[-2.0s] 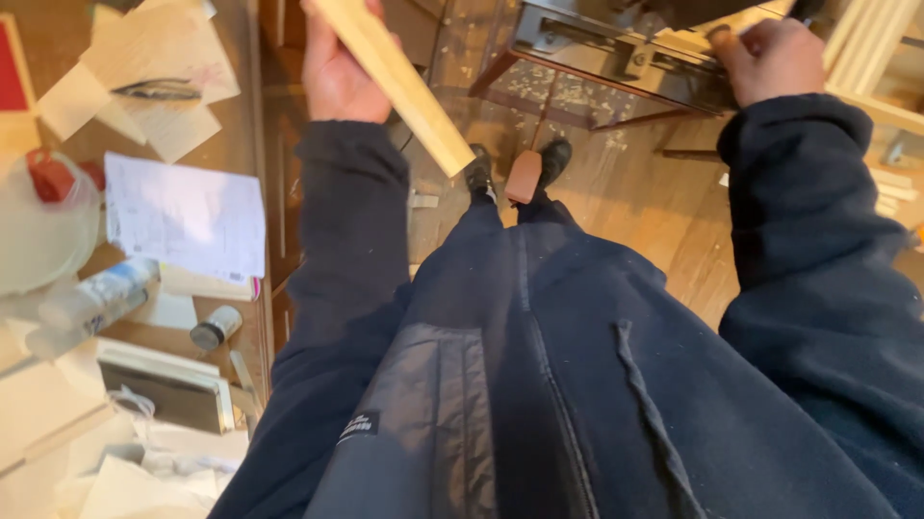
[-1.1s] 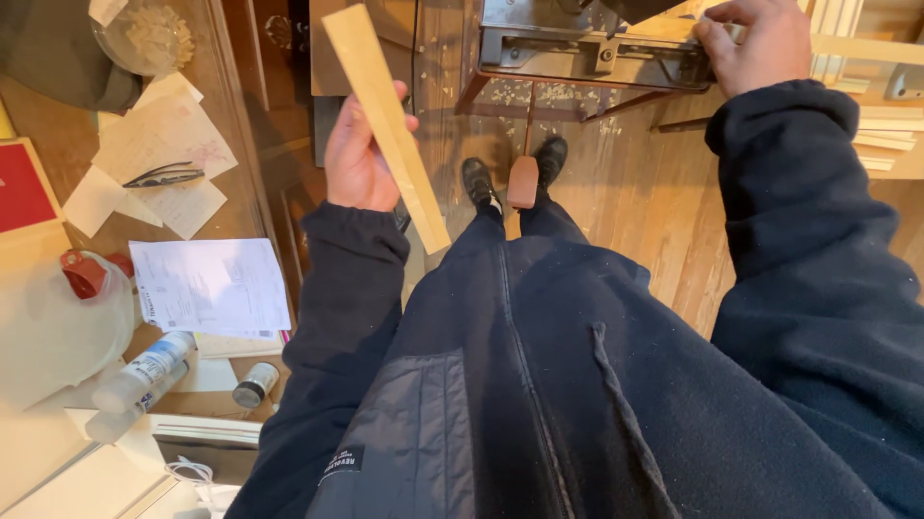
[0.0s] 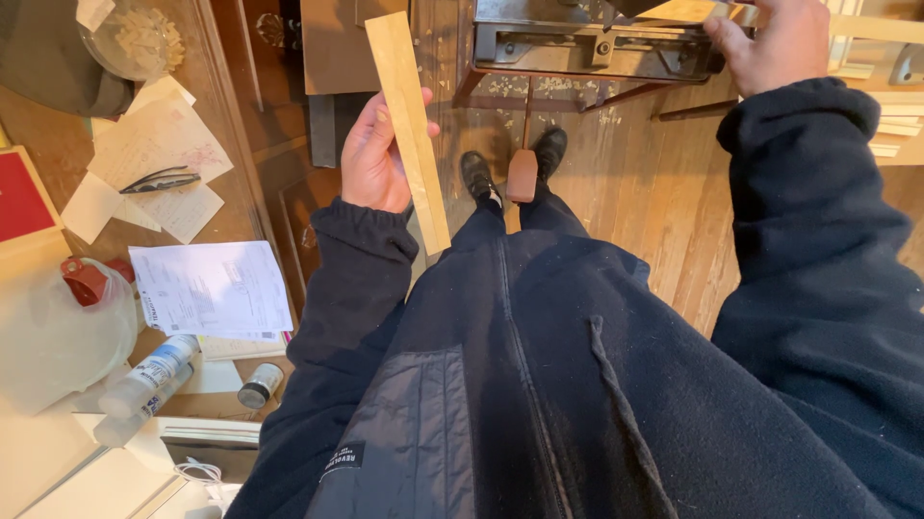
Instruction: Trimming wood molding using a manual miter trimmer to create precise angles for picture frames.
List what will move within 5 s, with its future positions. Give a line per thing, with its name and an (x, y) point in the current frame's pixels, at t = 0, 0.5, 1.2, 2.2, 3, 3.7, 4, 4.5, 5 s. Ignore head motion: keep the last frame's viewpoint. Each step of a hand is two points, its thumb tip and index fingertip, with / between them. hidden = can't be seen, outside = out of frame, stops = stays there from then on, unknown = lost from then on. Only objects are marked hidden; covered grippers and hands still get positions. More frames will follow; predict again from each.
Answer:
bunch of mitered wood molding pieces: (409, 133) (515, 128) (508, 215) (569, 186) (629, 191) (699, 186) (679, 165) (671, 209) (765, 163)
long wood molding strip: (852, 26) (838, 5) (838, 5) (838, 5) (838, 5) (838, 5) (838, 5) outside outside
single mitered wood molding piece: hidden hidden hidden (622, 178) (808, 194) (860, 137) (868, 105) stops
small pale wood stick: hidden hidden hidden hidden (808, 208) (815, 147) (853, 98) (810, 86) hidden
left hand: (380, 108)/(405, 87) (489, 147)/(501, 125) (524, 237)/(514, 204) (523, 193)/(531, 198) (579, 196)/(591, 187) (656, 210)/(662, 196) (659, 209)/(640, 198) (647, 224)/(639, 216) (739, 156)/(766, 115)
right hand: (722, 30)/(733, 2) (638, 106)/(601, 93) (556, 234)/(549, 213) (632, 158)/(643, 146) (777, 188)/(780, 198) (806, 127)/(792, 132) (821, 78)/(837, 73) (806, 84)/(812, 62) (819, 142)/(839, 134)

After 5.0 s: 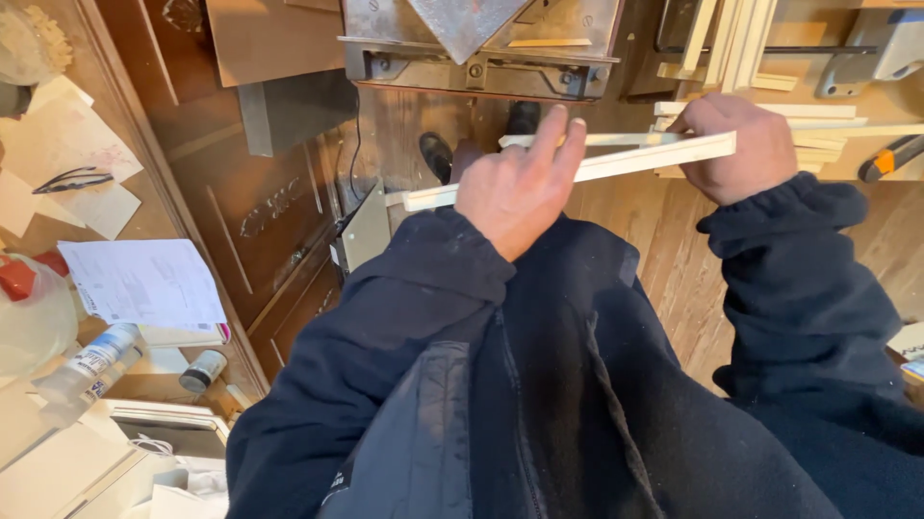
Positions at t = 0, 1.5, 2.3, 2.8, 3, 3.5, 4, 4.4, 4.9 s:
bunch of mitered wood molding pieces: (575, 172) (474, 169) (478, 169) (479, 173) (484, 178) (491, 180) (548, 210) (576, 163) (620, 127)
long wood molding strip: (801, 133) (687, 177) (683, 225) (687, 208) (675, 212) (684, 210) (723, 181) (772, 152) (860, 122)
short flat wood offcut: (549, 43) (590, 43) (529, 334) (442, 241) (444, 245) (507, 234) hidden hidden hidden
small pale wood stick: hidden (695, 50) (643, 312) (518, 226) (517, 218) (565, 222) hidden hidden hidden
left hand: (551, 165)/(568, 122) (482, 208)/(465, 187) (474, 217)/(458, 189) (472, 219)/(458, 189) (471, 223)/(456, 191) (475, 223)/(463, 204) (526, 205)/(529, 167) (554, 168)/(551, 153) (600, 130)/(600, 118)
right hand: (672, 145)/(687, 135) (656, 71)/(658, 64) (602, 316)/(566, 311) (539, 211)/(484, 193) (527, 211)/(481, 193) (524, 221)/(521, 186) (551, 182)/(543, 163) (583, 160)/(574, 136) (719, 127)/(723, 105)

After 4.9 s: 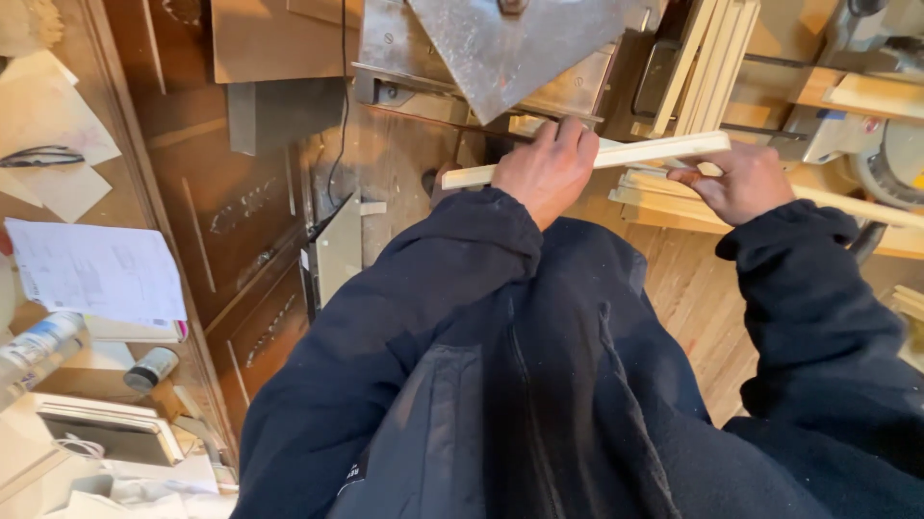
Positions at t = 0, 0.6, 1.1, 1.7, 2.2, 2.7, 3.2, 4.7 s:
bunch of mitered wood molding pieces: (595, 159) (599, 141) (596, 125) (605, 126) (601, 117) (598, 121) (596, 124) (620, 120)
long wood molding strip: (787, 187) (803, 161) (811, 143) (820, 132) (821, 124) (823, 128) (816, 127) (911, 134)
small pale wood stick: hidden (721, 130) (714, 107) (724, 101) (722, 88) (728, 92) (719, 93) (701, 73)
left hand: (577, 159)/(579, 147) (586, 135)/(589, 105) (583, 122)/(584, 86) (593, 128)/(591, 118) (599, 111)/(598, 98) (592, 113)/(588, 107) (590, 113)/(584, 99) (604, 113)/(611, 90)
right hand: (675, 175)/(680, 156) (685, 141)/(688, 130) (681, 124)/(686, 121) (690, 119)/(692, 118) (688, 112)/(691, 107) (689, 113)/(694, 111) (685, 112)/(691, 107) (676, 103)/(660, 106)

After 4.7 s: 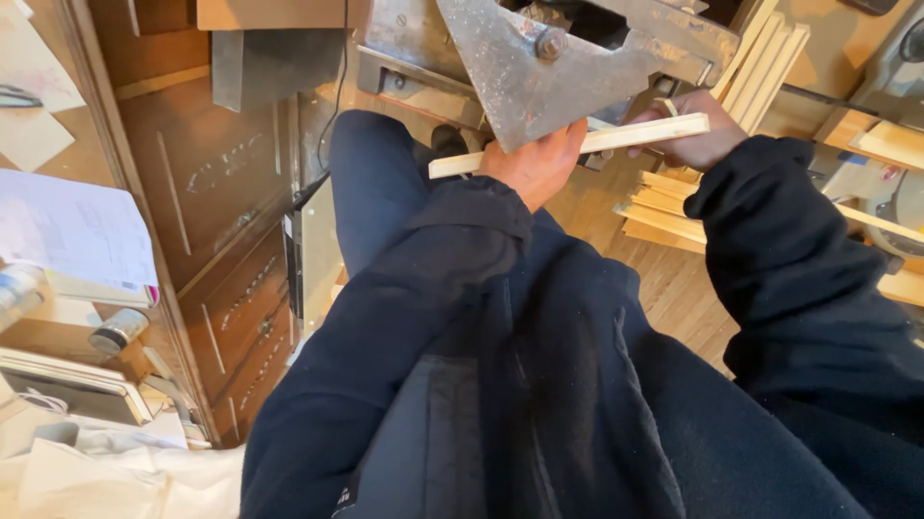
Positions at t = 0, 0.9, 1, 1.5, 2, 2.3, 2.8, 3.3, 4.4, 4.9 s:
bunch of mitered wood molding pieces: (577, 144) (573, 148) (573, 146) (574, 148) (575, 145) (576, 143) (577, 140) (578, 134) (265, 124) (340, 309)
long wood molding strip: (845, 211) (838, 214) (839, 218) (846, 228) (844, 218) (845, 214) (844, 219) (861, 219) (663, 197) (583, 242)
small pale wood stick: (668, 107) (668, 113) (669, 111) (671, 112) (672, 110) (672, 108) (670, 107) (671, 99) (621, 185) (541, 204)
left hand: (563, 134)/(573, 111) (562, 137)/(566, 125) (563, 137)/(566, 128) (568, 140)/(569, 131) (565, 136)/(566, 130) (565, 135)/(567, 125) (568, 134)/(568, 121) (566, 131)/(571, 118) (246, 146)/(250, 120) (345, 301)/(322, 294)
right hand: (640, 133)/(625, 132) (643, 134)/(624, 132) (643, 133)/(625, 133) (641, 138)/(627, 136) (638, 133)/(625, 134) (644, 133)/(628, 132) (641, 135)/(629, 133) (639, 135)/(634, 133) (608, 180)/(605, 175) (522, 207)/(518, 205)

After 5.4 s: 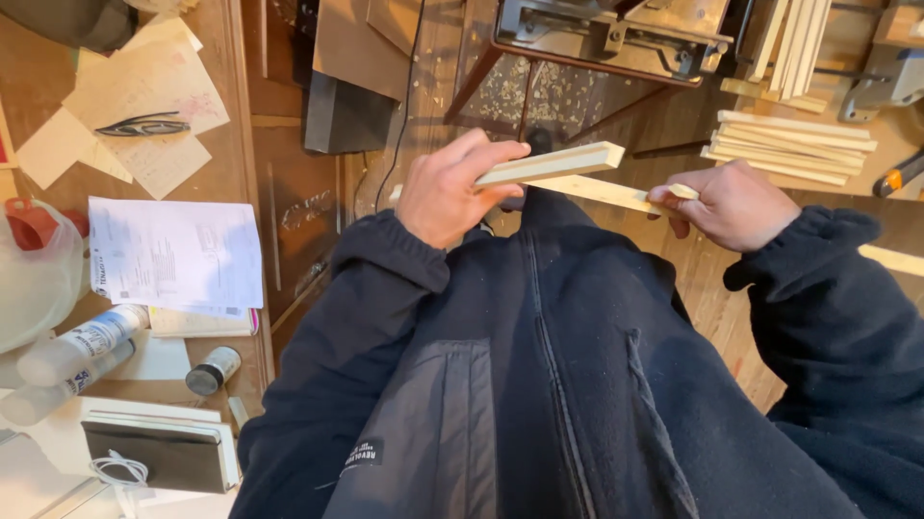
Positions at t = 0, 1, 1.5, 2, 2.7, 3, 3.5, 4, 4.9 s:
bunch of mitered wood molding pieces: (527, 169) (516, 169) (562, 160) (404, 6) outside outside outside outside hidden
long wood molding strip: (751, 223) (758, 229) (798, 226) (734, 98) outside outside outside outside outside
small pale wood stick: (681, 192) (679, 194) (603, 193) (759, 116) outside (700, 19) outside outside outside
left hand: (520, 191)/(521, 139) (504, 179)/(512, 165) (525, 184)/(540, 159) (394, 49)/(393, 33) outside outside outside outside outside
right hand: (666, 194)/(656, 199) (652, 198)/(657, 222) (609, 196)/(601, 193) (741, 130)/(742, 112) outside (702, 27)/(709, 14) outside outside outside

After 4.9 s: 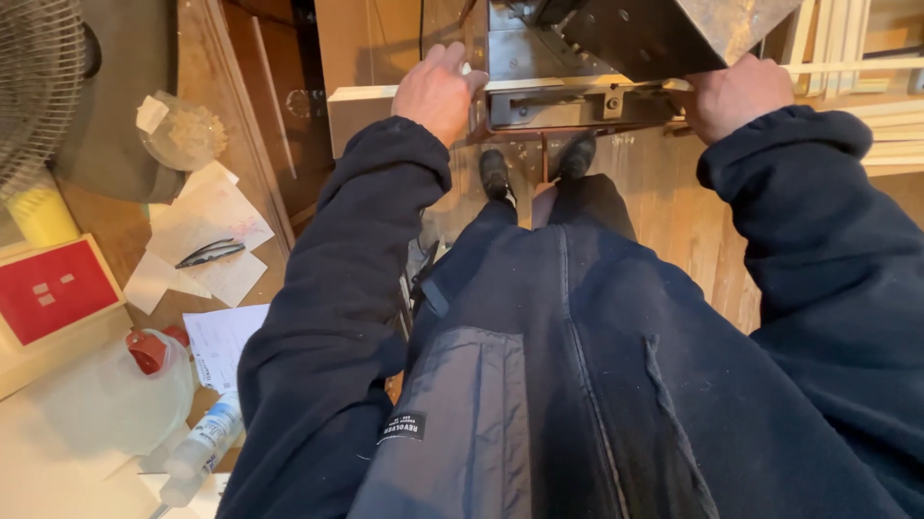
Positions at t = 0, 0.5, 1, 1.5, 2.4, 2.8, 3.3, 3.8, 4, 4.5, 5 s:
long wood molding strip: (664, 84) (648, 75) (617, 83) (587, 103) (578, 103) (580, 107) (582, 99) (586, 96) (589, 94) (588, 89) (598, 75)
short flat wood offcut: hidden hidden hidden (377, 185) (372, 138) (376, 136) (382, 131) (379, 135) (381, 134) (370, 131) hidden
small pale wood stick: (677, 85) (671, 84) (519, 123) (515, 128) (518, 131) (517, 133) (513, 127) (527, 114) (528, 111) (521, 111) (518, 107)
left hand: (469, 90)/(481, 79) (476, 89)/(481, 83) (477, 91)/(479, 86) (374, 154)/(354, 135) (341, 122)/(333, 116) (351, 118)/(345, 118) (359, 115)/(359, 115) (359, 109)/(363, 119) (366, 109)/(362, 120) (357, 102)/(347, 105) (379, 95)/(369, 69)
right hand: (694, 88)/(690, 77) (676, 90)/(672, 73) (522, 118)/(515, 69) (513, 120)/(502, 97) (514, 125)/(504, 104) (512, 126)/(503, 104) (515, 123)/(499, 98) (525, 116)/(513, 92) (527, 114)/(514, 89) (518, 111)/(510, 87) (524, 112)/(509, 74)

